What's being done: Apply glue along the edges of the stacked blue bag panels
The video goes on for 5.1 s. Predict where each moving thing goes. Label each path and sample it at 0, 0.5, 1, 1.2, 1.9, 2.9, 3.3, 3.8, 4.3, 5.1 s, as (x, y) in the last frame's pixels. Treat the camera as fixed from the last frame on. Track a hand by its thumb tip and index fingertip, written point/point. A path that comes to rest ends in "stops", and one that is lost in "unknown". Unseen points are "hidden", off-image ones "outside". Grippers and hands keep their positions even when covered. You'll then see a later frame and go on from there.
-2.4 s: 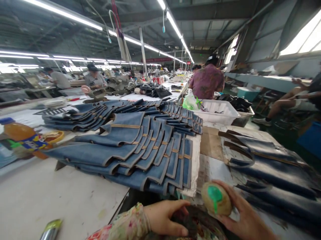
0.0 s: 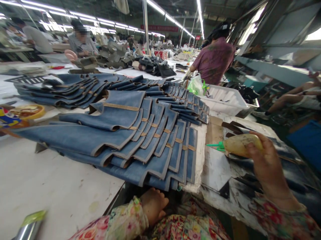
glue bottle with green nozzle: (241, 145) (246, 157) (217, 163) (205, 169) (215, 166) (219, 172) stops
fanned stack of blue bag panels: (125, 140) (125, 140) (125, 140) (125, 140) (125, 140) (144, 144) (145, 142) (150, 144) (149, 149) (145, 149)
left hand: (165, 217)/(164, 208) (168, 204)/(170, 195) (171, 195)/(172, 192) (169, 195)/(170, 192) (163, 189)/(162, 190) (128, 164)/(133, 160) (137, 165)/(136, 162) (142, 169)/(138, 163) (144, 176)/(142, 172) (115, 167)/(123, 146)
right hand: (247, 143)/(249, 133) (258, 151)/(245, 149) (225, 163)/(214, 164) (205, 161)/(202, 159) (211, 168)/(211, 160) (169, 116)/(171, 115) (168, 118)/(170, 119) (172, 119)/(171, 118) (175, 122)/(175, 123) (157, 110)/(160, 112)

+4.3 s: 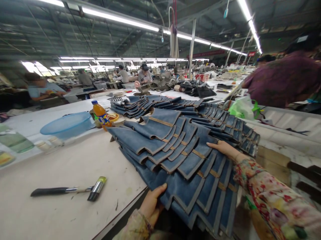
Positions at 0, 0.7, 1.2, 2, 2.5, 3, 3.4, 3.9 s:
glue bottle with green nozzle: (257, 220) (257, 220) (257, 220) (257, 220) (256, 216) (295, 227) (283, 214) outside
fanned stack of blue bag panels: (176, 160) (172, 159) (173, 159) (169, 156) stops
left hand: (167, 184)/(166, 180) (148, 166)/(156, 151) (151, 165)/(162, 158) outside unknown
right hand: (206, 143)/(206, 144) (188, 128)/(192, 130) (192, 132)/(194, 133) (265, 198)/(268, 188) (251, 221)/(278, 219) outside/(313, 236) outside/(299, 219) outside

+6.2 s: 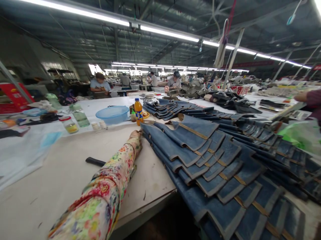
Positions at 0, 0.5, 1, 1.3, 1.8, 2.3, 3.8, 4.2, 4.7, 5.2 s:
glue bottle with green nozzle: hidden hidden outside outside (194, 184) (179, 203) (174, 229) outside outside outside
brown fabric piece: hidden (124, 132) (153, 199) (167, 209) (163, 186) (162, 179) (159, 193) (158, 200) (159, 202) (154, 200)

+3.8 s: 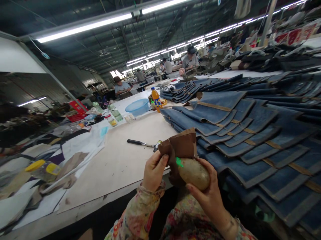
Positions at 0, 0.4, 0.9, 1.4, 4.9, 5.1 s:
glue bottle with green nozzle: (193, 173) (196, 178) (192, 186) (185, 194) hidden hidden
brown fabric piece: (178, 150) (177, 153) (178, 154) (175, 155) (158, 125) (158, 125)
left hand: (167, 155)/(172, 151) (167, 159)/(170, 166) (165, 165)/(170, 166) (167, 158)/(171, 156) (243, 232)/(226, 218) (234, 235)/(220, 217)
right hand: (188, 184)/(200, 163) (191, 190)/(204, 167) (196, 193)/(191, 171) (194, 185)/(175, 188) unknown

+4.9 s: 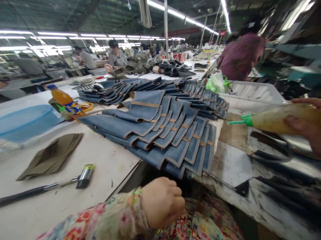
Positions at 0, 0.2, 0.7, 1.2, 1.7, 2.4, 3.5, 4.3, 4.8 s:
glue bottle with green nozzle: hidden (269, 116) (248, 121) (242, 137) (240, 134) (238, 129) (239, 135) (239, 143) (238, 151)
left hand: (184, 212)/(173, 209) (182, 212)/(171, 205) (166, 198)/(166, 191) (165, 199)/(165, 193) stops

